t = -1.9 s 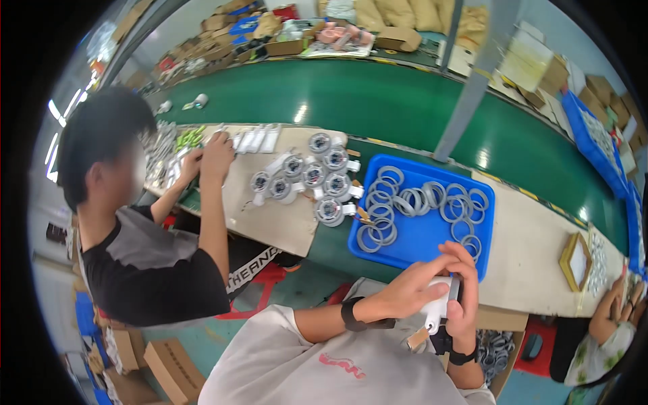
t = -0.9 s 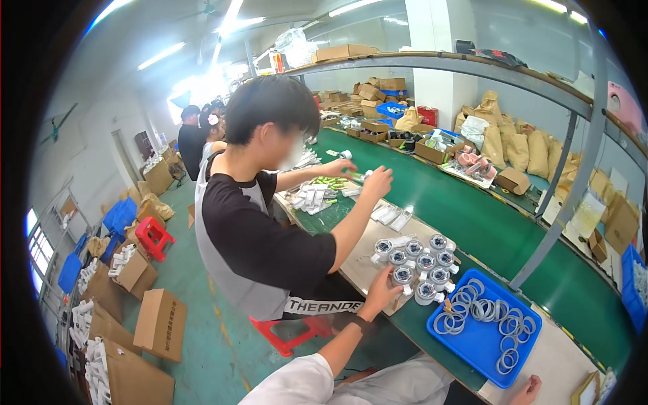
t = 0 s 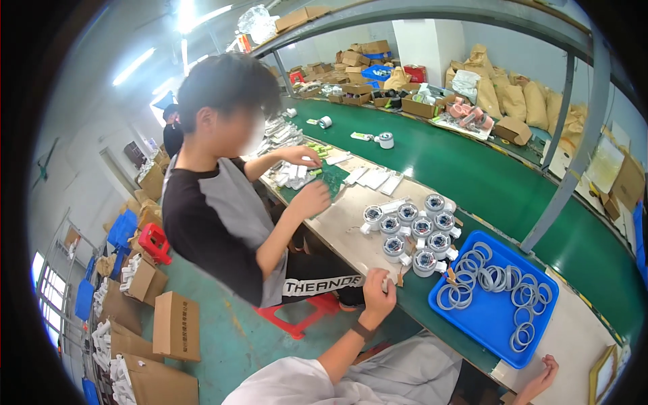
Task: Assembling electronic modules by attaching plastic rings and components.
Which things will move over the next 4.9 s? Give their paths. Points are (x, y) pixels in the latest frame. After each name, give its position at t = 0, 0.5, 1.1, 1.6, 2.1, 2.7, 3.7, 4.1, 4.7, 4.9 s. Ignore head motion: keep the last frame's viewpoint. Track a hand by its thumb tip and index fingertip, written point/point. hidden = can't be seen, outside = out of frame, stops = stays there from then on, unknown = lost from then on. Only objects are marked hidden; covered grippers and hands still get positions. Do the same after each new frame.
white round module with circuit board: (373, 216) (373, 216) (373, 216) (373, 216) (373, 216) (373, 216) (394, 286) (444, 345) (390, 325) (417, 317)
left hand: (390, 278)/(387, 270) (429, 297)/(432, 291) (426, 306)/(429, 298) (424, 309)/(429, 304) (427, 303)/(430, 297) (428, 305)/(432, 300) (403, 297)/(399, 265) (426, 369)/(440, 322) (386, 350)/(388, 313) (412, 341)/(419, 305)
right hand: (550, 365)/(549, 361) (545, 373)/(544, 370) (550, 384)/(547, 382) (546, 380)/(544, 380) (549, 372)/(545, 371) (550, 375)/(553, 370) (551, 379)/(555, 372) (461, 353)/(451, 329) (462, 302)/(463, 297) (467, 305)/(468, 300)

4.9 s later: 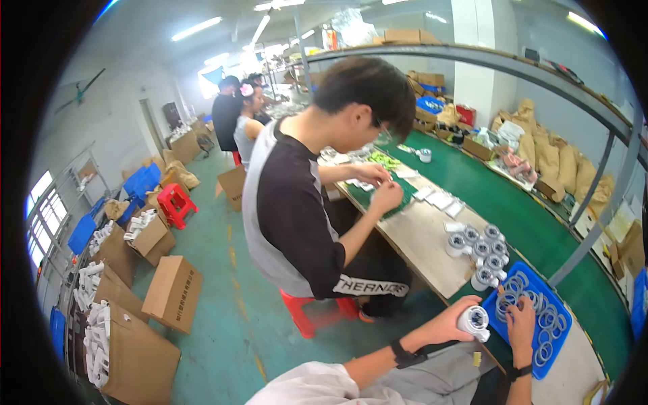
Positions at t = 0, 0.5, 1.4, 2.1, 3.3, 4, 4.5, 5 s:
white round module with circuit board: (473, 320) (496, 344) (490, 381) (506, 335) (505, 342) (504, 342) (498, 372) (498, 367)
gray plastic ring: hidden (518, 334) (510, 364) (536, 353) (531, 359) (500, 350) (488, 370) hidden
left hand: (471, 338)/(481, 307) (484, 365)/(507, 336) outside/(507, 380) (493, 365)/(510, 333) (512, 352)/(514, 324) (495, 361)/(511, 333) (486, 387)/(513, 360) (468, 341)/(474, 345)
right hand: (507, 318)/(510, 313) (526, 329)/(521, 334) (511, 377)/(502, 353) (535, 363)/(554, 345) (507, 375)/(545, 348) (492, 367)/(514, 341) (516, 351)/(511, 347) (492, 352)/(499, 349)

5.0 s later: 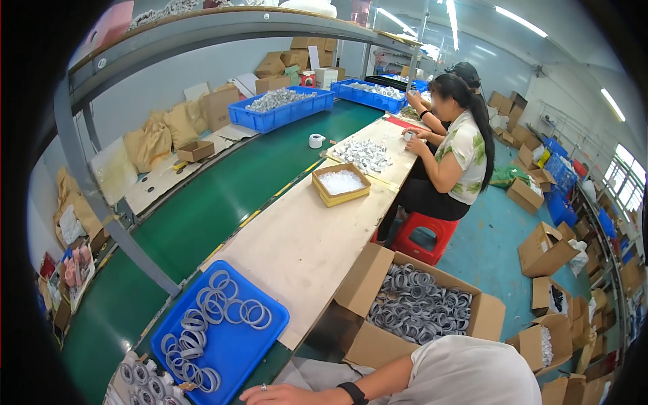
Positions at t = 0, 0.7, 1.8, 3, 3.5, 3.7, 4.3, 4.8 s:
white round module with circuit board: (285, 402) (276, 400) outside stops
left hand: outside/(260, 398) outside/(259, 393) outside unknown
right hand: outside outside (312, 278)/(306, 279) (305, 287)/(302, 289) (291, 297)/(291, 296) (292, 299)/(290, 298) (304, 362)/(303, 364) outside

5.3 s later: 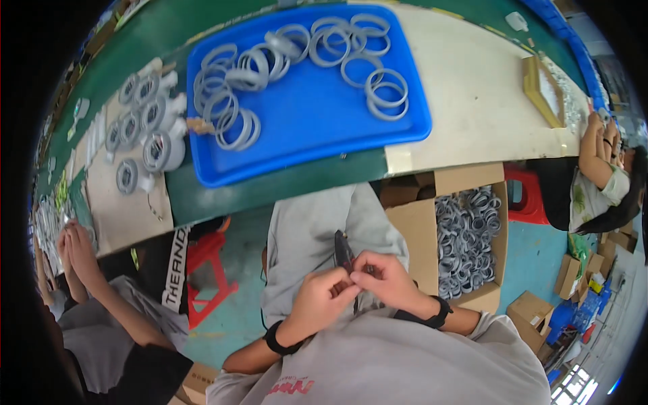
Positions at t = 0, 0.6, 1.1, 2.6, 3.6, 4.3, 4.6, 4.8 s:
black and red snack pouch: (343, 253) (345, 257) (344, 248) (329, 289) (340, 289) (335, 279) (341, 266) (329, 268)
small brown snack piece: hidden hidden hidden hidden hidden hidden (384, 259) (439, 274)
left hand: (354, 291)/(349, 286) (353, 289)/(348, 292) (341, 270)/(335, 277) (329, 279)/(330, 264) (328, 286)/(329, 279) (325, 281)/(328, 272) (324, 270)/(337, 255) (320, 271)/(327, 253)
right hand: (351, 276)/(357, 278) (358, 281)/(366, 280) (365, 269)/(368, 264) (367, 299)/(369, 293) (347, 291)/(345, 282) (357, 294)/(353, 282) (387, 273)/(374, 257) (464, 275)/(426, 261)

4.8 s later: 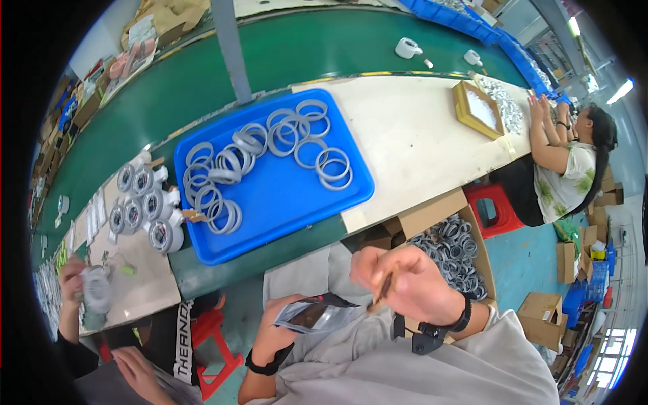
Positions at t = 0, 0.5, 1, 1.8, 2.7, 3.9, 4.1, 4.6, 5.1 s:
black and red snack pouch: (316, 313) (309, 301) (314, 299) (319, 293) (260, 347) hidden hidden hidden hidden
left hand: (311, 319)/(314, 303) (304, 302)/(299, 284) (306, 299)/(306, 286) (311, 300)/(311, 285) (216, 366)/(193, 347) unknown
right hand: (402, 286)/(371, 283) outside (357, 316)/(340, 304) (347, 312)/(334, 290) (294, 349)/(279, 305) (455, 173)/(450, 168) (452, 177)/(447, 172) (425, 177)/(422, 167) (423, 191)/(416, 193)

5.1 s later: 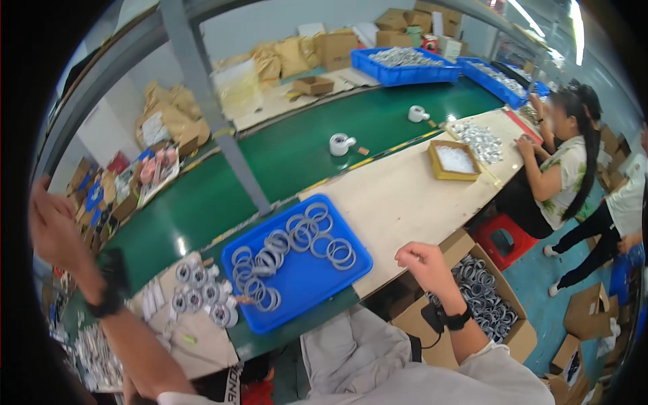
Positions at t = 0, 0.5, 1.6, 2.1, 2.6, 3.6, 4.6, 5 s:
white round module with circuit board: (340, 144) (340, 144) (340, 144) (323, 153) (340, 175) (329, 340) (317, 335) (339, 338)
gray plastic ring: (340, 251) (337, 250) hidden hidden hidden (343, 306) (331, 327) (341, 335)
left hand: (47, 192)/(53, 187) (276, 355)/(291, 354) (249, 341)/(252, 344) (166, 330)/(164, 305) (245, 346)/(249, 346) (345, 357)/(316, 320) (335, 347)/(301, 316) (353, 341)/(333, 319)
right hand: (403, 256)/(399, 259) (346, 254)/(327, 237) (332, 154)/(323, 136) (326, 155)/(315, 141) (344, 186)/(329, 164) (373, 327)/(352, 279) (346, 353)/(337, 317) (334, 334)/(319, 317)

